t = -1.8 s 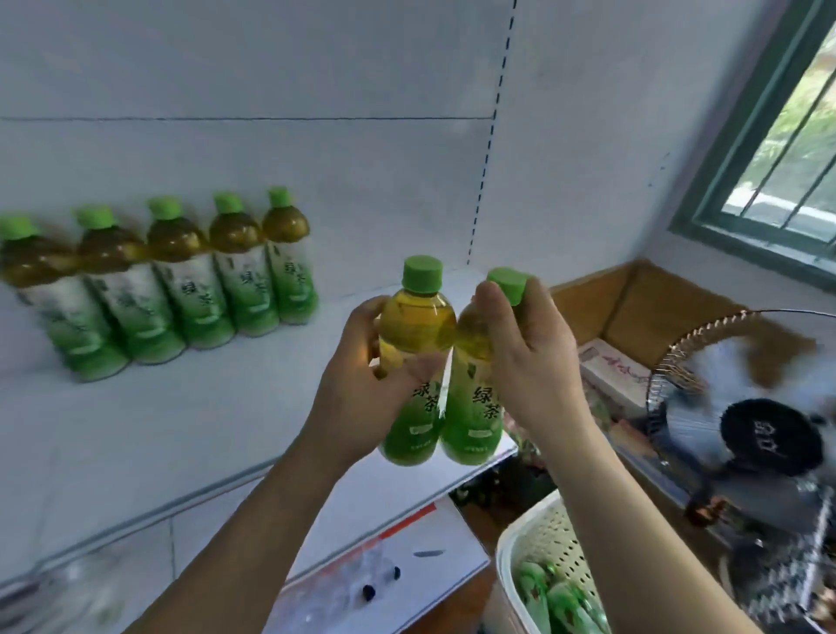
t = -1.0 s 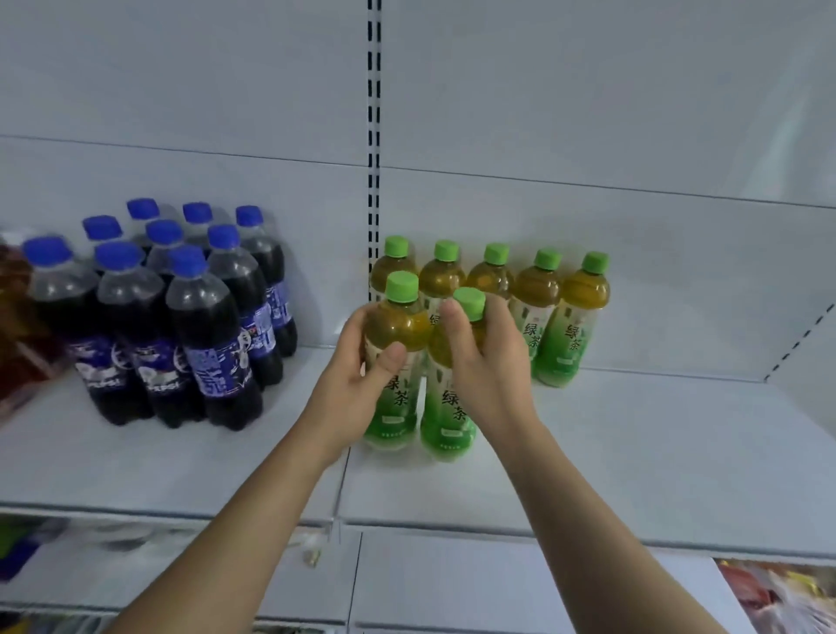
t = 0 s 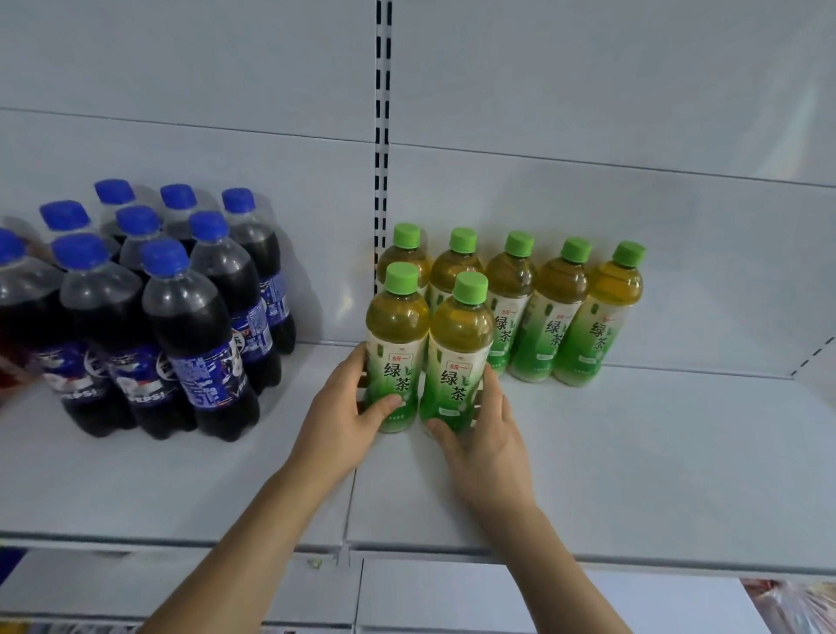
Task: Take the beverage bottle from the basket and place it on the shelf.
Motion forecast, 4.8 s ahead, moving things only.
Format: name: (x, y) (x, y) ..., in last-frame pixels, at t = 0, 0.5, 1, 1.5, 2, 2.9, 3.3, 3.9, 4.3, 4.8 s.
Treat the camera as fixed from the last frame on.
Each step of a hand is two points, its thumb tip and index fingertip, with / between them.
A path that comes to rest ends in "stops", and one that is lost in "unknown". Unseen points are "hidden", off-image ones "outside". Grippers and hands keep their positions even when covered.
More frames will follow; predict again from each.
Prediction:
green tea bottle: (395, 350) (397, 333) stops
green tea bottle: (457, 356) (454, 335) stops
left hand: (400, 400)/(386, 346) (402, 386)/(386, 321) (403, 389)/(372, 329) (413, 430)/(365, 379) (632, 561)/(568, 474) outside outside outside outside outside
right hand: (429, 425)/(481, 368) (427, 401)/(480, 352) (429, 399)/(488, 353) (467, 459)/(511, 424) (658, 586)/(697, 535) outside outside outside outside outside

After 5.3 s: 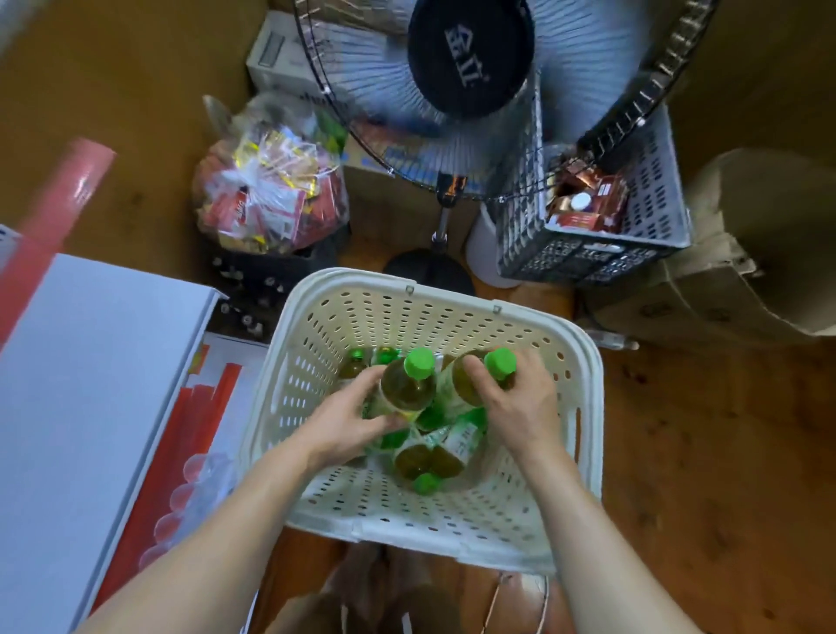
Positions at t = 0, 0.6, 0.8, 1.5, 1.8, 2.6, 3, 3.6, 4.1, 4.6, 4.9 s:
green tea bottle: (404, 391) (411, 367) (381, 371) (110, 450) hidden hidden hidden hidden hidden hidden hidden
green tea bottle: (470, 382) (481, 373) (467, 376) (311, 406) hidden hidden hidden hidden hidden hidden hidden
left hand: (415, 420)/(405, 370) (406, 354)/(427, 328) (425, 342)/(406, 303) (207, 312)/(198, 218) unknown
right hand: (468, 360)/(479, 374) (475, 267)/(498, 322) (461, 229)/(475, 293) (237, 202)/(262, 193) unknown

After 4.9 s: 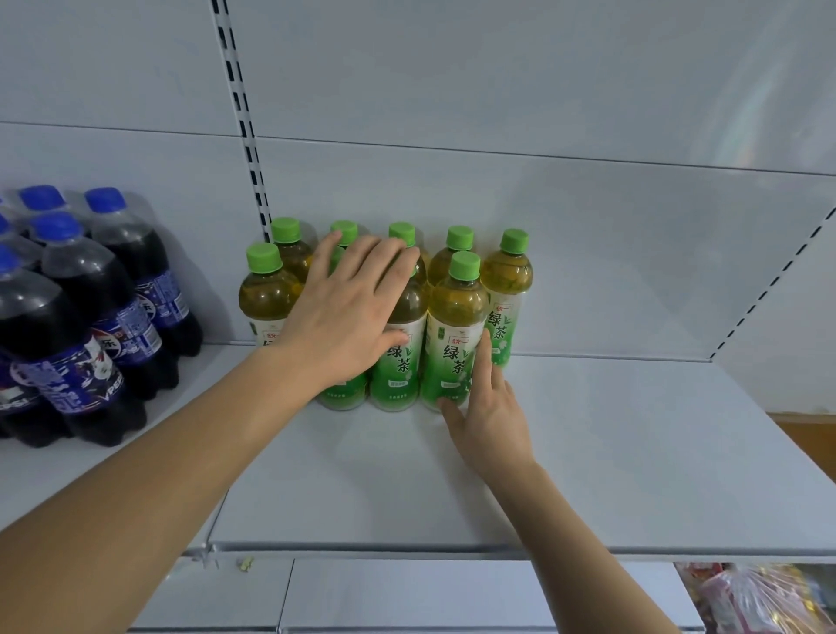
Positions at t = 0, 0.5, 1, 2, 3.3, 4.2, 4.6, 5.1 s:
left hand: (407, 338)/(404, 245) (441, 354)/(438, 267) (569, 519)/(574, 429) outside outside outside outside outside
right hand: (441, 403)/(488, 336) (460, 413)/(504, 365) (578, 573)/(648, 528) outside outside outside outside outside

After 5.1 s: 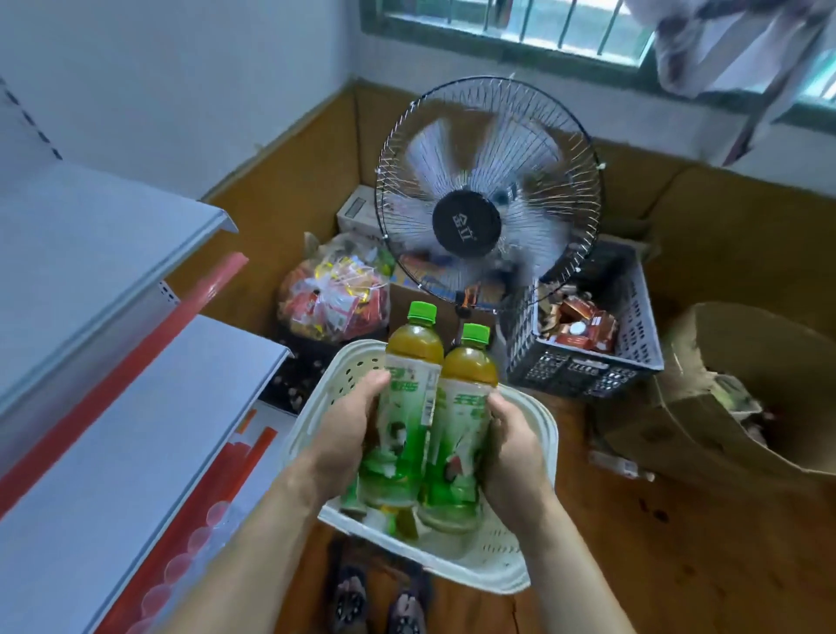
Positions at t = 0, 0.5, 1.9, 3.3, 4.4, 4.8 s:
green tea bottle: (402, 408) (363, 426) hidden hidden hidden hidden
green tea bottle: (458, 429) (434, 442) hidden hidden hidden hidden
left hand: (391, 379)/(419, 389) (381, 396)/(369, 378) unknown
right hand: (491, 398)/(449, 394) (421, 400)/(418, 382) outside outside outside outside

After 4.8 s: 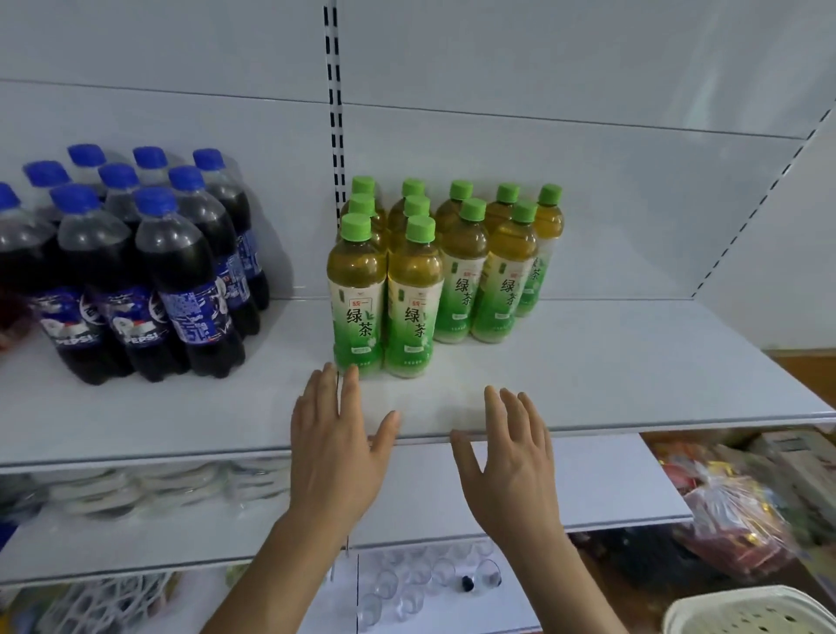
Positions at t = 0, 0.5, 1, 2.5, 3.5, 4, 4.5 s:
left hand: (393, 409)/(348, 370) (672, 577)/(625, 498) outside outside outside outside outside
right hand: (460, 433)/(491, 398) (712, 605)/(749, 575) outside outside outside outside outside

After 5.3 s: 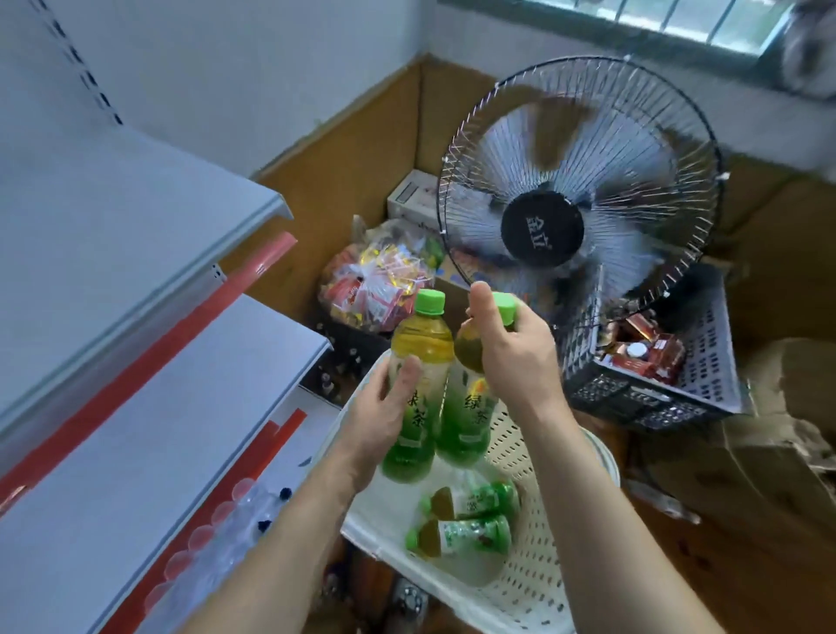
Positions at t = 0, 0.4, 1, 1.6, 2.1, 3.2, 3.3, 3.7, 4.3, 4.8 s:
green tea bottle: (417, 388) (222, 408) hidden hidden hidden hidden hidden hidden hidden hidden
green tea bottle: (473, 383) (235, 412) hidden hidden outside outside outside outside outside hidden
left hand: (419, 360)/(430, 364) (200, 367)/(251, 342) unknown
right hand: (478, 286)/(468, 327) (257, 234)/(273, 264) unknown

